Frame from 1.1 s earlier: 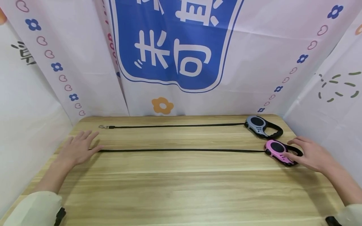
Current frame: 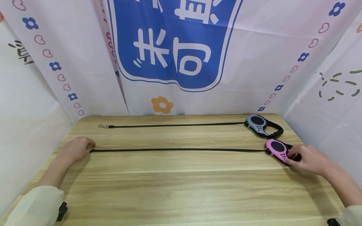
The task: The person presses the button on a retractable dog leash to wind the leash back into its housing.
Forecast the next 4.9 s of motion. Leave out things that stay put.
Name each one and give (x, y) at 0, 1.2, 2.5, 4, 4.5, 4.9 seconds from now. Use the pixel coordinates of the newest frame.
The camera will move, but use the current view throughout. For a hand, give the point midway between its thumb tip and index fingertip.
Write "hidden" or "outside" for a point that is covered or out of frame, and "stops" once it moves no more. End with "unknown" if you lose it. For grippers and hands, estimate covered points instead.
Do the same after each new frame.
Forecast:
pink retractable dog leash: (279, 150) (278, 150) (281, 144) (281, 143) (279, 145) (280, 147)
left hand: (88, 148) (84, 152) (79, 147) (73, 141) (69, 141) (68, 141)
right hand: (280, 159) (281, 165) (284, 148) (285, 143) stops

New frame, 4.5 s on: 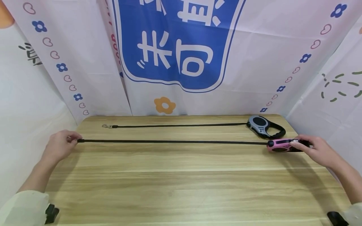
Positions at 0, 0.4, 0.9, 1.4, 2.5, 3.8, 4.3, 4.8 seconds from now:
left hand: (74, 140) (73, 139) (73, 140) (72, 141) (71, 143) (68, 146) (74, 145) (75, 146)
right hand: (286, 144) (287, 143) (286, 144) (285, 143) (281, 139) (282, 133) (287, 132) (290, 132)

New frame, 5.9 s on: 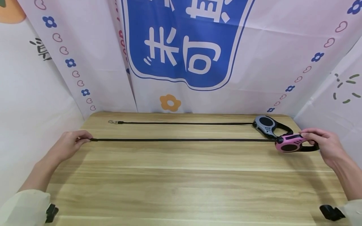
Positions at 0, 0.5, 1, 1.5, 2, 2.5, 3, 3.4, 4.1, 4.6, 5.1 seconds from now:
pink retractable dog leash: (290, 143) (289, 144) (284, 144) (281, 144) (279, 144) (277, 144) (275, 144) (274, 144) (273, 144) stops
left hand: (86, 139) (87, 139) (90, 140) (92, 140) (93, 139) (96, 139) (98, 141) (98, 141) (100, 141) (104, 140) (108, 139)
right hand: (296, 133) (295, 133) (289, 133) (285, 132) (284, 133) (281, 133) (279, 133) (278, 133) stops

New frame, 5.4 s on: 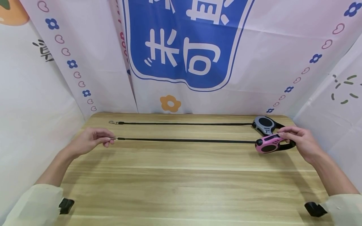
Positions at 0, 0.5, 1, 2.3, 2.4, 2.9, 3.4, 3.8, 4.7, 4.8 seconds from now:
pink retractable dog leash: (270, 144) (267, 144) (264, 144) (255, 143) (255, 143) (252, 142) stops
left hand: (109, 139) (109, 139) (111, 140) (114, 139) (114, 139) (116, 139) stops
right hand: (274, 133) (271, 133) (267, 133) (259, 132) (258, 132) (256, 132) (256, 131) stops

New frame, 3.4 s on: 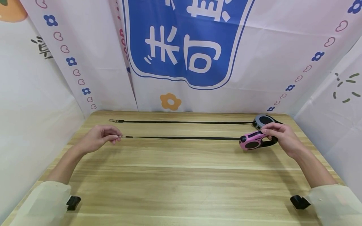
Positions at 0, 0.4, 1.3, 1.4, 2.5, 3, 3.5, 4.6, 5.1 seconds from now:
pink retractable dog leash: (253, 141) (252, 140) (251, 140) (251, 140) (250, 140) (249, 140) (247, 140) (247, 140) (244, 140)
left hand: (115, 137) (116, 136) (118, 137) (117, 137) (119, 140) (120, 141) (121, 143) (124, 142) (125, 142)
right hand: (257, 130) (255, 130) (254, 130) (254, 130) (253, 130) (251, 130) (250, 129) (248, 130) (246, 130)

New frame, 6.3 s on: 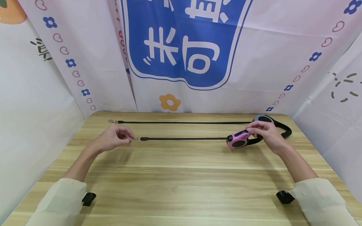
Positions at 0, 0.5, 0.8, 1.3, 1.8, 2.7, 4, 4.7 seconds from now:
pink retractable dog leash: (240, 139) (238, 139) (236, 139) (233, 139) (230, 139) (226, 138) (219, 138) (217, 137)
left hand: (128, 140) (130, 139) (132, 140) (135, 140) (137, 140) (142, 139) (147, 139) (150, 139)
right hand: (241, 129) (240, 129) (238, 129) (235, 129) (233, 129) (228, 128) (222, 127) (219, 127)

